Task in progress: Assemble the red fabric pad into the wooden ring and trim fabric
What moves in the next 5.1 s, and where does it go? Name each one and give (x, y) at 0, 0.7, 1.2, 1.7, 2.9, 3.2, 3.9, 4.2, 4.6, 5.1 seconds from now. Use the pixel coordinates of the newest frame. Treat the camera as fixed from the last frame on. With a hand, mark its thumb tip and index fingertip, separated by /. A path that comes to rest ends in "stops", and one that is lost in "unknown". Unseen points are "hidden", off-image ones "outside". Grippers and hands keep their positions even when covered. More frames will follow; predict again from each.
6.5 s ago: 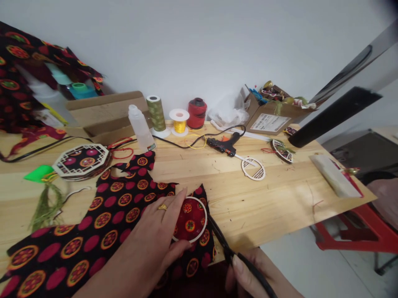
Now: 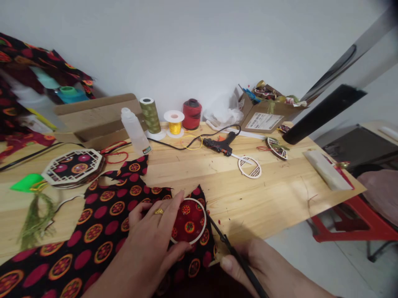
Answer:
black scissors: (231, 250) (232, 246) (238, 245) (238, 244) (236, 235) (237, 229) (237, 225) (235, 226) (237, 225) (237, 222)
left hand: (180, 231)/(186, 194) (181, 233)/(183, 194) (179, 231)/(184, 195) (180, 231)/(183, 194) (179, 232)/(183, 196) (179, 231)/(183, 195) (178, 231)/(184, 197) (177, 232)/(189, 203) (179, 229)/(198, 207) (183, 228)/(200, 213)
right hand: (218, 259)/(233, 279) (223, 269)/(231, 267) (233, 262)/(243, 267) (233, 252)/(247, 269) (224, 252)/(251, 253) (225, 231)/(250, 250) (223, 240)/(255, 245) (223, 241)/(253, 244) (229, 250)/(248, 253) (231, 226)/(249, 246)

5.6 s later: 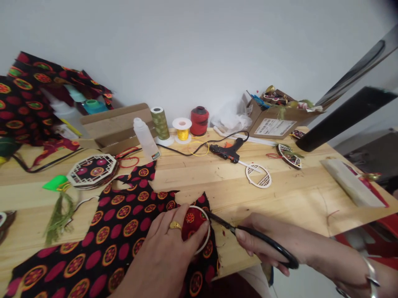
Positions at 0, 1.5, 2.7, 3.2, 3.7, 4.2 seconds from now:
black scissors: (241, 231) (238, 228) (239, 226) (238, 226) (238, 225) (247, 214)
right hand: (234, 234)/(254, 255) (225, 233)/(250, 243) (225, 239)/(254, 241) (224, 242)/(258, 239) (220, 238)/(253, 241) (235, 228)/(262, 226)

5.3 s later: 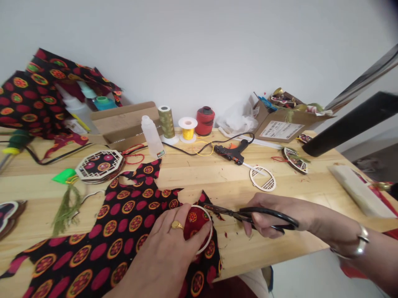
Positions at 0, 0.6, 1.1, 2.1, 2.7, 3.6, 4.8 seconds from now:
right hand: (250, 219)/(249, 232) (242, 217)/(247, 229) (235, 229)/(261, 228) (229, 238)/(263, 225) (233, 228)/(260, 226) (229, 235)/(258, 222) (233, 247)/(252, 236)

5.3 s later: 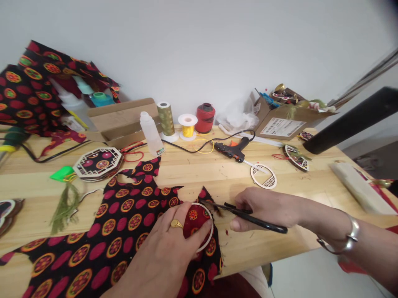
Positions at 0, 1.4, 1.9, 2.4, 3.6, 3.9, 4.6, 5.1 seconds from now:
black scissors: (239, 214) (232, 211) (229, 214) (229, 214) (256, 210) (254, 219) (246, 187) (247, 189)
left hand: (182, 237)/(209, 221) (181, 236)/(209, 223) (183, 239)/(208, 222) (178, 237)/(208, 221) (185, 243)/(200, 208) (186, 242)/(197, 199) (186, 242)/(187, 194) (186, 243)/(184, 192)
right hand: (231, 235)/(251, 220) (223, 229)/(249, 222) (224, 223)/(251, 228) (225, 224)/(250, 228) (244, 223)/(265, 223) (239, 237)/(256, 238) (250, 191)/(251, 192) (200, 258)/(182, 214)

